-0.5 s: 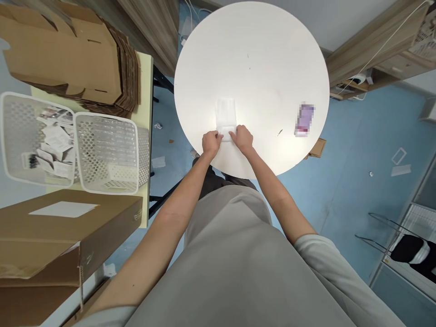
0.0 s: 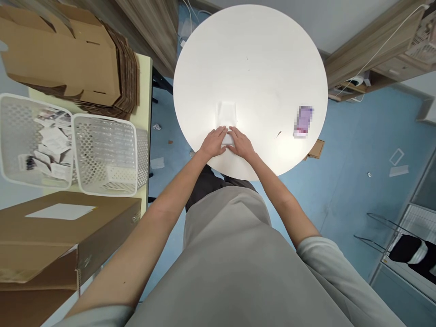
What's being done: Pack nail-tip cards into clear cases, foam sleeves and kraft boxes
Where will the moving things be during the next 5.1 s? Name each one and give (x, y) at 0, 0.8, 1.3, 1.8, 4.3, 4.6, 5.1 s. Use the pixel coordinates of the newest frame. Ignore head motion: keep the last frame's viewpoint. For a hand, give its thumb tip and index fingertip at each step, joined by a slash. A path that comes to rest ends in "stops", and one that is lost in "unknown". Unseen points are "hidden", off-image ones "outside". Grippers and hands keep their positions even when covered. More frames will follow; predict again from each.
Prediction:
white foam sleeve packet: (227, 122) (227, 131) (223, 130) (225, 131) (194, 108) stops
kraft cardboard mailer box: (65, 57) (65, 57) (65, 57) (65, 57) outside outside (244, 111)
left hand: (225, 146)/(229, 130) (219, 139)/(220, 141) (220, 139)/(215, 139) (223, 140)/(220, 135) outside/(22, 48) (44, 13)/(74, 32) (227, 135)/(231, 137)
right hand: (227, 144)/(226, 134) (232, 136)/(233, 136) (227, 129)/(224, 115) (230, 137)/(232, 134) (104, 101)/(101, 95) (157, 95)/(150, 66) (250, 140)/(252, 126)

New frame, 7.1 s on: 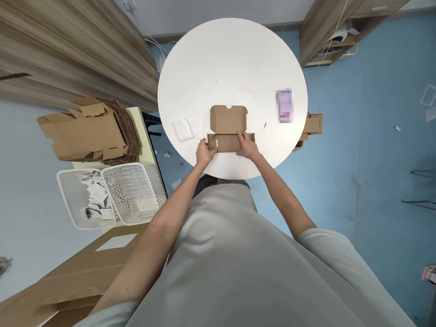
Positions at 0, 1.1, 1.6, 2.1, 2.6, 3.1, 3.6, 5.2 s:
white foam sleeve packet: (183, 129) (183, 129) (183, 129) (183, 129) (183, 129) (183, 129) (183, 129) (226, 137)
left hand: (216, 149)/(206, 138) (218, 144)/(216, 146) (216, 148)/(216, 146) (220, 146)/(216, 144) (221, 146)/(216, 144) (221, 147)/(216, 145) (216, 149)/(212, 146) (220, 139)/(215, 139)
right hand: (236, 154)/(237, 130) (236, 152)/(238, 132) (236, 153)/(237, 131) (241, 142)/(246, 130) (244, 147)/(243, 149) (242, 147)/(241, 151) (242, 147)/(244, 149) (224, 139)/(229, 139)

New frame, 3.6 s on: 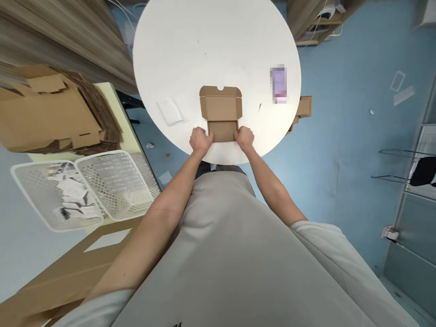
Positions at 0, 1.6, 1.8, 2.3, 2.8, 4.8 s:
white foam sleeve packet: (170, 111) (220, 119) (221, 121) (223, 133) (224, 133) hidden
kraft cardboard mailer box: (221, 114) (224, 107) (224, 107) (224, 107) (228, 115) (222, 139)
left hand: (209, 133)/(204, 130) (214, 121)/(208, 121) (215, 126)/(212, 122) (216, 137)/(218, 136) (212, 119)/(205, 115) (212, 145)/(213, 145)
right hand: (236, 130)/(238, 132) (218, 120)/(223, 122) (223, 122)/(227, 124) (228, 136)/(228, 137) (236, 115)/(237, 117) (234, 143)/(233, 142)

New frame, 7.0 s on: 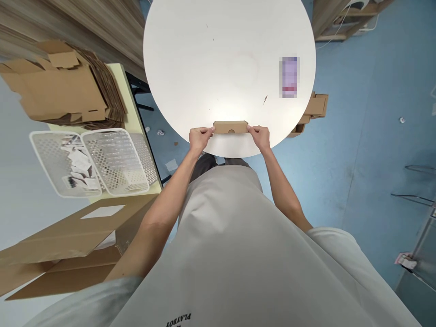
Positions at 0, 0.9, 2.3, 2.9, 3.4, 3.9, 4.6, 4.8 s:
kraft cardboard mailer box: (230, 127) (232, 128) (320, 105) (306, 106) (306, 107) (315, 105) stops
left hand: (214, 127)/(213, 134) (216, 130)/(218, 132) (307, 111)/(307, 107) (296, 114)/(297, 112) (295, 114)/(295, 112) (323, 116)/(324, 114) (224, 157)/(224, 159) (196, 173)/(197, 174)
right hand: (247, 124)/(249, 136) (245, 121)/(249, 132) (331, 113)/(325, 116) (317, 113)/(313, 116) (317, 113)/(313, 115) (336, 108)/(330, 109) (249, 141)/(250, 139) (213, 161)/(215, 159)

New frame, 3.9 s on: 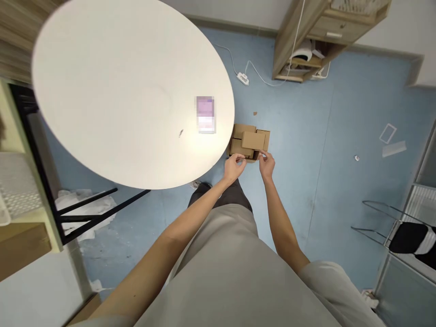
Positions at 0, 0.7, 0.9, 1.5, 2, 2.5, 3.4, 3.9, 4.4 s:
clear plastic case: hidden hidden hidden hidden hidden (6, 205) outside outside outside
left hand: (244, 161)/(245, 159) (78, 210)/(78, 212) (37, 227)/(40, 228) outside (22, 189)/(29, 198) outside/(10, 201) outside/(2, 203) outside outside
right hand: (260, 153)/(259, 152) (104, 196)/(116, 191) (44, 219)/(57, 214) outside outside outside outside outside outside

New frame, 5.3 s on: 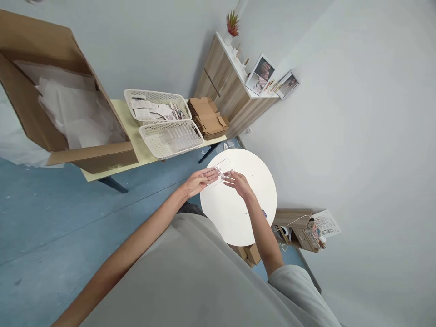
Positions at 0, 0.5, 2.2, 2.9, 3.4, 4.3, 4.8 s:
white nail-tip card: hidden hidden hidden (187, 120) (214, 159) (211, 163) (202, 156)
left hand: (211, 181)/(217, 169) (204, 178)/(208, 170) (161, 139)/(156, 133) (177, 132)/(181, 133) (213, 158)/(214, 164) (208, 160)/(208, 163) (200, 156)/(200, 157)
right hand: (230, 170)/(226, 174) (223, 176)/(223, 180) (160, 124)/(166, 121) (187, 120)/(187, 122) (211, 168)/(211, 166) (215, 161)/(211, 167) (202, 156)/(202, 157)

